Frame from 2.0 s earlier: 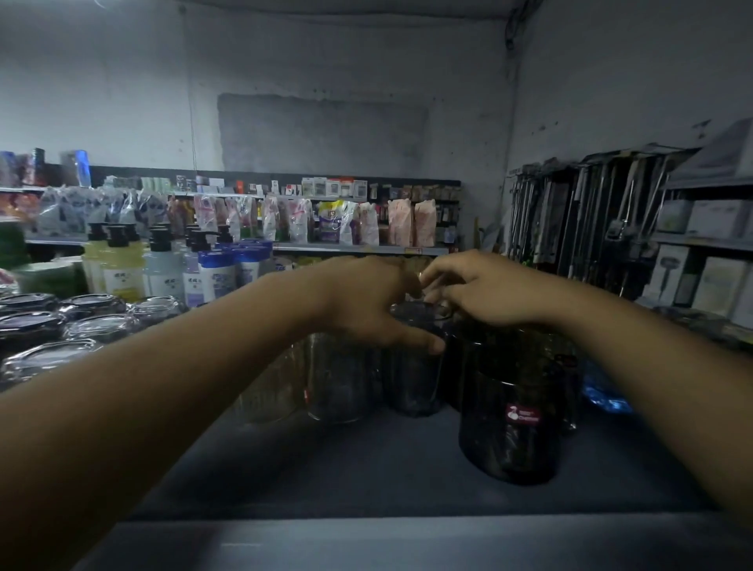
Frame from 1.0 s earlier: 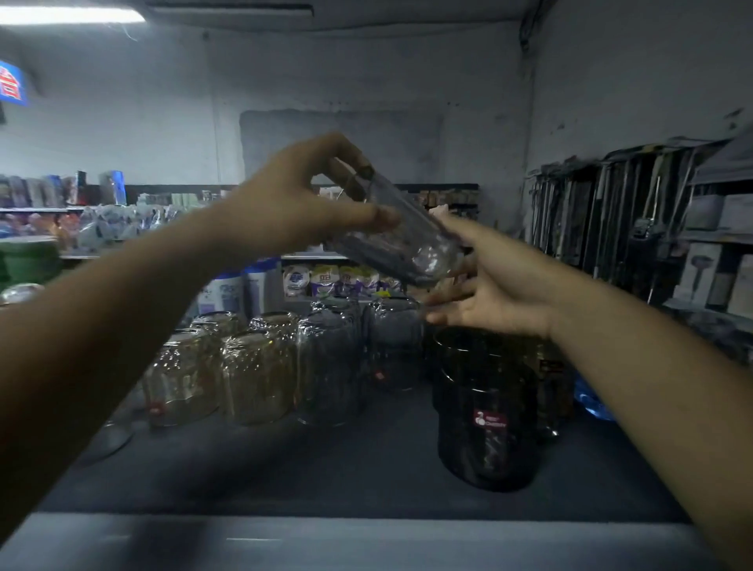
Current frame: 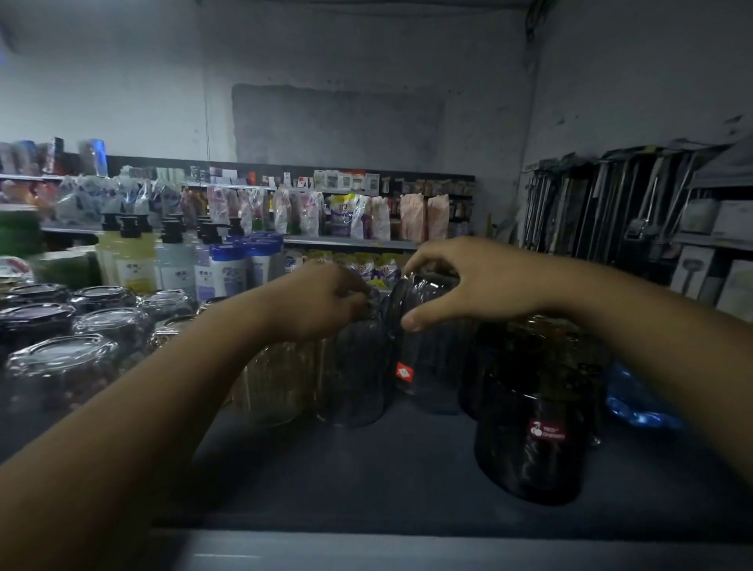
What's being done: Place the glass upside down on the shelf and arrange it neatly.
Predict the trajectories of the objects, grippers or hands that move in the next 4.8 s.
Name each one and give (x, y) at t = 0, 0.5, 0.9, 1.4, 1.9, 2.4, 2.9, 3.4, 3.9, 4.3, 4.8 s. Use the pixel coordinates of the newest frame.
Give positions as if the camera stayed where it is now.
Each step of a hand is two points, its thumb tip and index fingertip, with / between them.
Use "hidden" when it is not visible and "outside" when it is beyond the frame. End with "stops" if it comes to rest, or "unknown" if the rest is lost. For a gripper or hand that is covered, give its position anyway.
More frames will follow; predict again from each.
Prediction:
tall clear glass with red sticker: (429, 344) (423, 371) (430, 366) stops
smoky gray glass mug: hidden hidden hidden hidden hidden hidden hidden (475, 251) (495, 250) (476, 302) (484, 328)
left hand: (368, 295)/(372, 297) (364, 294)/(373, 294) (362, 293)/(361, 305) (366, 292)/(355, 306) (456, 277)/(465, 268) (517, 317)/(493, 294) (514, 327)/(487, 312) (475, 226)/(468, 219) (473, 260)/(451, 240) (447, 287)/(428, 296) (449, 287)/(438, 282)
right hand: (401, 322)/(399, 270) (389, 369)/(397, 306) (424, 296)/(416, 293) (419, 295)/(426, 308) (505, 273)/(484, 271) (555, 290)/(525, 289) (525, 294)/(506, 285) (516, 228)/(509, 248) (484, 223)/(492, 235) (446, 282)/(482, 273) (445, 328)/(474, 310)

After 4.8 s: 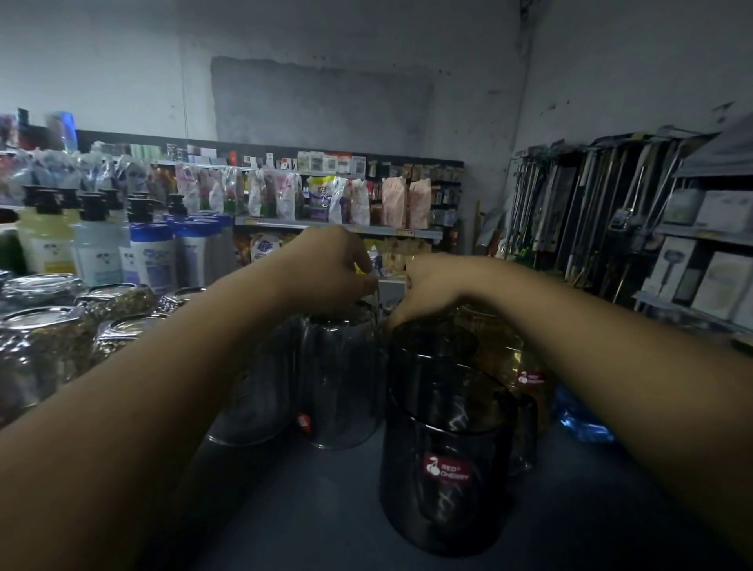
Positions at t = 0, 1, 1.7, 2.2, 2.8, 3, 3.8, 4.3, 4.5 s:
smoky gray glass mug: (434, 353) hidden (432, 385) (425, 420) (453, 411) (469, 448) (471, 412) (432, 397) (436, 395)
smoky gray glass mug: (447, 459) (458, 458) (334, 451) (220, 463) (225, 479) (225, 479) (225, 479) (227, 476) (272, 491)
left hand: (381, 276)/(373, 269) (513, 396)/(477, 359) (410, 538)/(351, 398) (273, 485)/(206, 368) (544, 456)/(421, 312) (572, 463)/(418, 353) (244, 466)/(173, 392) (285, 533)/(213, 467) (325, 542)/(237, 496)
right hand: (381, 323)/(414, 302) (487, 322)/(469, 320) (430, 381)/(426, 365) (415, 436)/(447, 421) (497, 488)/(463, 418) (507, 498)/(479, 397) (413, 398)/(446, 329) (387, 405)/(448, 308) (404, 403)/(481, 332)

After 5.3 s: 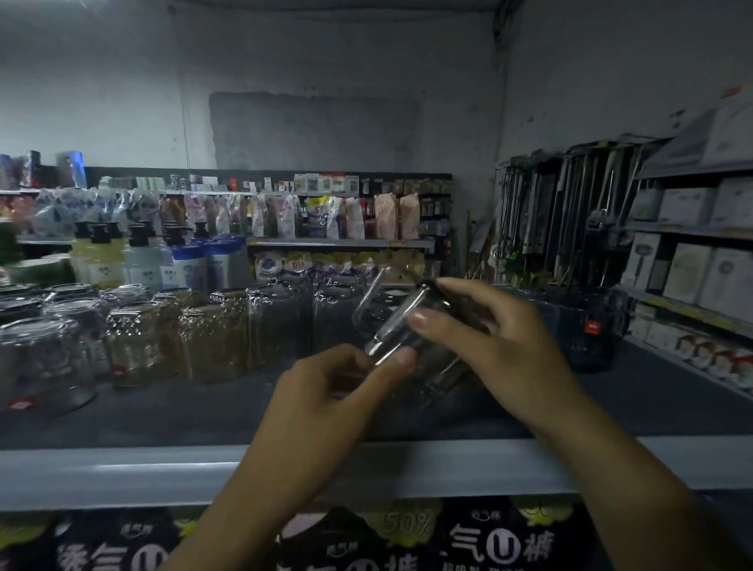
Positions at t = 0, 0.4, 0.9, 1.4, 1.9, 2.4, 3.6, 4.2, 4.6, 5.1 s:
smoky gray glass mug: (424, 347) (412, 375) (408, 374) (409, 374) (403, 376) (410, 370) stops
amber glass mug: (467, 334) (467, 334) (467, 334) (467, 334) (467, 334) (476, 343) (625, 323) (470, 327) (463, 339) (462, 337)
left hand: (409, 360)/(401, 390) (357, 347)/(355, 335) (426, 381)/(413, 330) (426, 382)/(408, 329) (426, 378)/(408, 327) (474, 401)/(475, 382) (638, 356)/(540, 304) (423, 318)/(415, 320) (430, 315)/(399, 326) (441, 310)/(429, 315)
right hand: (420, 315)/(414, 296) (368, 366)/(410, 312) (449, 323)/(409, 303) (451, 340)/(404, 305) (472, 315)/(440, 285) (463, 336)/(466, 327) (602, 292)/(552, 305) (429, 294)/(463, 287) (434, 323)/(459, 303) (503, 284)/(495, 272)

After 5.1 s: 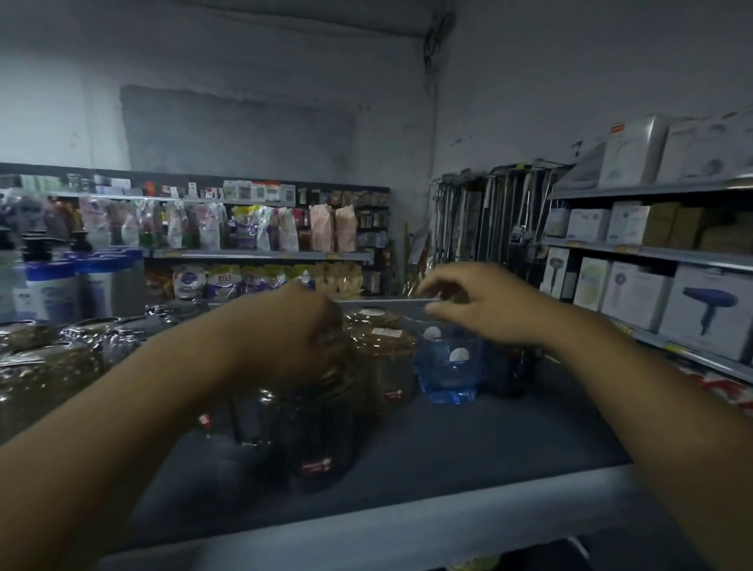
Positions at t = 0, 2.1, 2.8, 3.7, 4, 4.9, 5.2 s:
blue square glass: (438, 333) (429, 264) (421, 314) hidden hidden hidden hidden
blue square glass: (451, 367) (451, 367) (451, 367) (451, 369) (464, 336) (461, 334) (448, 362)
left hand: (351, 343)/(339, 348) (385, 284)/(382, 289) (383, 310)/(379, 310) (465, 362)/(455, 318) (467, 330)/(456, 288) (422, 356)/(411, 296) (456, 364)/(440, 306)
right hand: (422, 310)/(414, 296) (435, 267)/(438, 245) (428, 325)/(417, 297) (469, 291)/(450, 285) (494, 293)/(480, 288) (456, 320)/(442, 284) (439, 353)/(430, 318)

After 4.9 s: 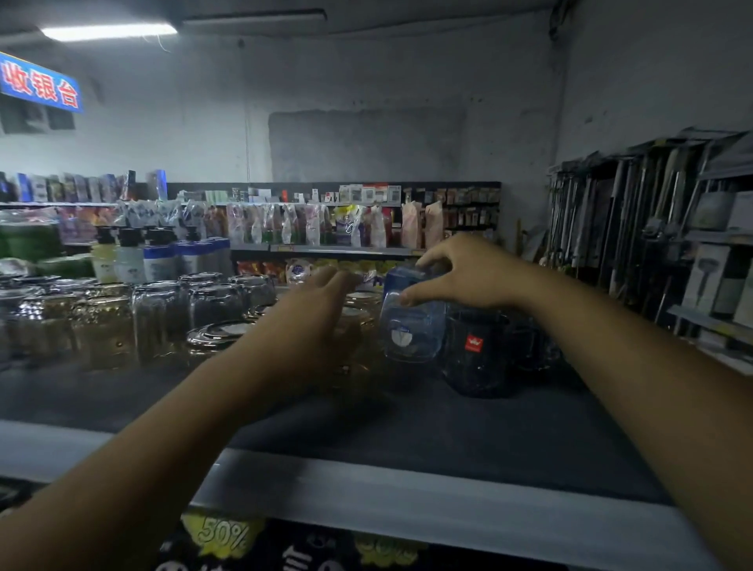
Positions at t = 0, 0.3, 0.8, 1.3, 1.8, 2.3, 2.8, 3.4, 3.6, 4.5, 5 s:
blue square glass: (413, 318) (409, 347) (408, 360) stops
textured gray glass mug with red sticker: (473, 307) (473, 307) (473, 307) (473, 307) (473, 307) (464, 301) (455, 273) (476, 253) (475, 270) (468, 314) (465, 316)
left hand: (360, 334)/(363, 275) (391, 345)/(389, 287) (402, 339)/(401, 293) (407, 344)/(412, 290) (423, 311)/(421, 275) (496, 312)/(473, 297) (471, 262)/(455, 244) (468, 270)/(439, 247) (430, 292)/(423, 282) (440, 280)/(433, 288) (508, 363)/(503, 311)
right hand: (396, 301)/(411, 268) (388, 335)/(405, 303) (407, 283)/(406, 274) (410, 304)/(407, 294) (467, 289)/(456, 276) (518, 295)/(499, 288) (509, 281)/(508, 298) (464, 237)/(486, 232) (451, 254)/(483, 248) (445, 312)/(471, 301) (530, 303)/(520, 308)

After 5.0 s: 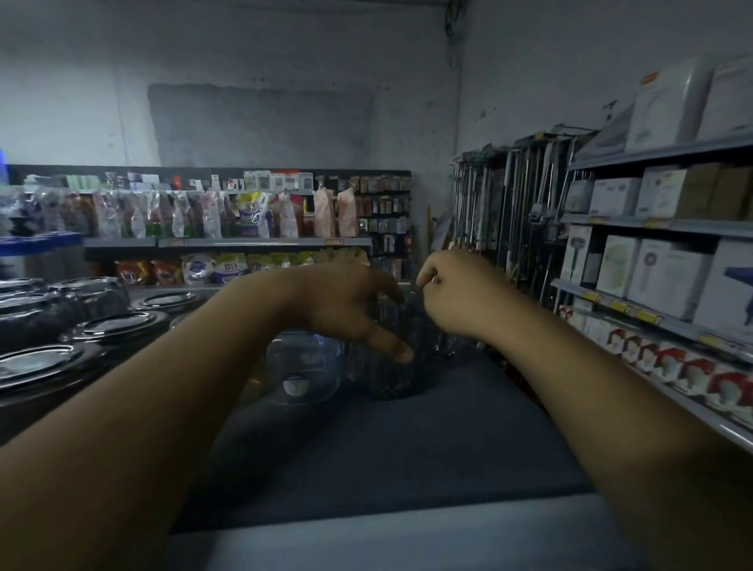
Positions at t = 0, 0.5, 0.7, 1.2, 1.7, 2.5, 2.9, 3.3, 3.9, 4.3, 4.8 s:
textured gray glass mug with red sticker: (388, 347) (379, 275) (390, 267) (383, 341) (372, 348) (379, 349) stops
small clear glass mug: (433, 321) (433, 321) (433, 321) hidden hidden (444, 318) (444, 318) (457, 284) (440, 307) (439, 320) (444, 328)
left hand: (412, 359)/(407, 300) (379, 246)/(355, 262) (386, 277)/(349, 270) (324, 292)/(319, 302) (326, 291)/(310, 314) (424, 295)/(385, 313) (414, 298)/(400, 308) (420, 287)/(393, 310) (419, 286)/(391, 312) stops
right hand: (433, 289)/(424, 295) (399, 237)/(376, 261) (388, 237)/(398, 245) (347, 342)/(395, 302) (355, 363)/(399, 311) (424, 324)/(457, 284) (430, 330)/(435, 295) (447, 292)/(458, 258) (416, 312)/(421, 283) stops

